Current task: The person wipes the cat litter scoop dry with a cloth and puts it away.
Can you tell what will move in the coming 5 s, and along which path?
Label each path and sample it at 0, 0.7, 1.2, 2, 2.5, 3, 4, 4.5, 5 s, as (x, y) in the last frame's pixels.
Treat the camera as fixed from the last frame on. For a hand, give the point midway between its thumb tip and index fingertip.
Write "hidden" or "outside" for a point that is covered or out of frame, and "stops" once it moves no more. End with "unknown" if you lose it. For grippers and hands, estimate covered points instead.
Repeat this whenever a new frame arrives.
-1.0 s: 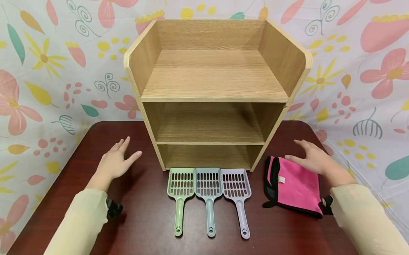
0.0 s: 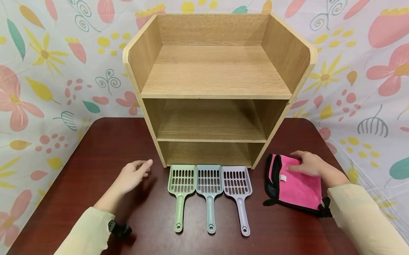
green litter scoop: (181, 189) (181, 189) (181, 185) (175, 181) (174, 174) (196, 173) (211, 180) (217, 176) (216, 175)
pink cloth with black trim: (296, 184) (296, 183) (297, 183) (301, 181) (293, 182) (279, 181) (236, 176) (241, 176) (244, 176)
left hand: (157, 162) (178, 193) (180, 190) (173, 192) (169, 184) (189, 182) (213, 184) (211, 179) (207, 178)
right hand: (294, 162) (298, 166) (303, 164) (310, 162) (301, 163) (285, 161) (244, 165) (245, 169) (249, 168)

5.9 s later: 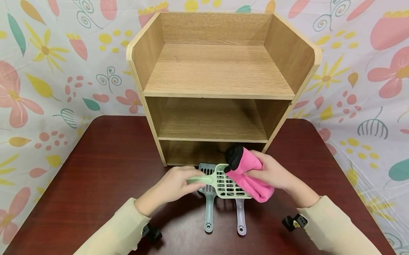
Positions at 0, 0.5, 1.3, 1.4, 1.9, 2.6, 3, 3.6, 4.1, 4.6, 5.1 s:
green litter scoop: (223, 181) (227, 193) (222, 181) (222, 180) (221, 174) (223, 166) (223, 163) (225, 167) (220, 173) (220, 177) (220, 178)
pink cloth with black trim: (250, 174) (242, 178) (249, 174) (248, 173) (251, 174) (248, 171) (244, 172) (247, 174) (249, 175) (250, 173) (251, 172)
left hand: (212, 183) (218, 186) (210, 179) (209, 178) (211, 176) (216, 173) (220, 174) (219, 177) (213, 179) stops
right hand: (250, 167) (239, 174) (250, 166) (250, 165) (254, 164) (257, 161) (249, 164) (250, 167) stops

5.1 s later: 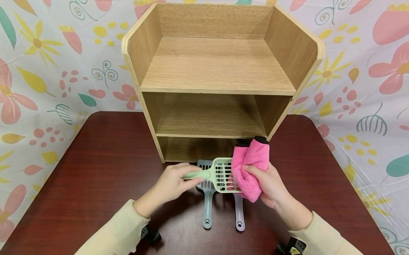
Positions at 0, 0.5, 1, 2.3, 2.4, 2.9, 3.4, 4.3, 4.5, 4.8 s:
green litter scoop: (219, 175) (218, 172) (222, 183) (219, 182) (219, 180) (207, 176) (210, 174) (208, 171) (214, 173) (217, 173)
pink cloth with black trim: (250, 169) (247, 176) (247, 173) (247, 171) (248, 171) (236, 178) (241, 178) (236, 174) (246, 175) (253, 174)
right hand: (251, 164) (247, 171) (249, 169) (249, 165) (252, 163) (237, 175) (237, 177) (234, 173) (242, 173) (250, 173)

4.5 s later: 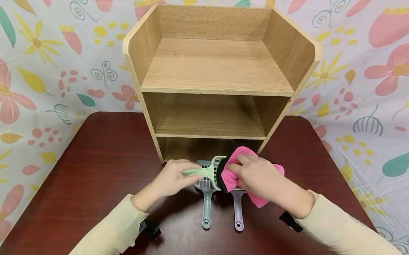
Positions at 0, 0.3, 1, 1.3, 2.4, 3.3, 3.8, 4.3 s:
green litter scoop: (213, 173) (216, 173) (215, 173) (214, 170) (222, 176) (221, 176) (221, 175) (213, 158)
pink cloth with black trim: (245, 175) (252, 174) (250, 174) (252, 175) hidden (246, 180) (255, 177) (262, 176)
left hand: (209, 174) (206, 174) (207, 174) (202, 173) (206, 177) (206, 177) (204, 177) (190, 162)
right hand: (241, 173) (249, 173) (245, 172) (250, 167) unknown

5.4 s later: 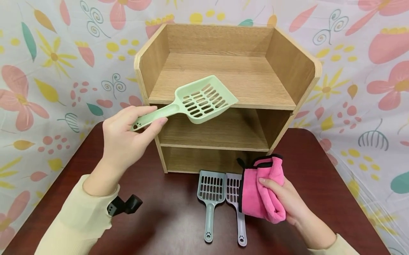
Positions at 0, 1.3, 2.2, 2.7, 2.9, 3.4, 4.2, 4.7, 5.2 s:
green litter scoop: (195, 103) (188, 89) (174, 79) (176, 72) (177, 69) (178, 65) stops
left hand: (168, 115) (177, 111) (181, 99) (184, 85) (184, 84) (184, 86) (180, 97) (179, 116) (177, 133)

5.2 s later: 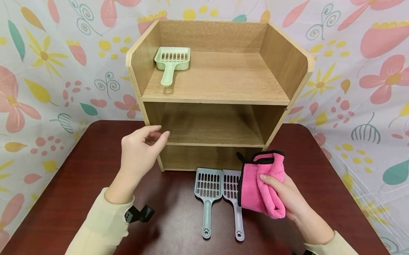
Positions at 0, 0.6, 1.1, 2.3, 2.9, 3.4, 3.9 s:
blue-grey litter scoop: (208, 192) (208, 192) (208, 192) (210, 192) (204, 188) (199, 179) (204, 176)
pink cloth with black trim: (262, 184) (260, 183) (262, 182) (260, 183) (260, 183) (256, 180) (247, 179)
left hand: (172, 131) (185, 161) (197, 184) (217, 211) (207, 198) (192, 190) (193, 184)
right hand: (267, 174) (265, 174) (267, 170) (273, 161) (272, 163) (264, 162) (250, 159)

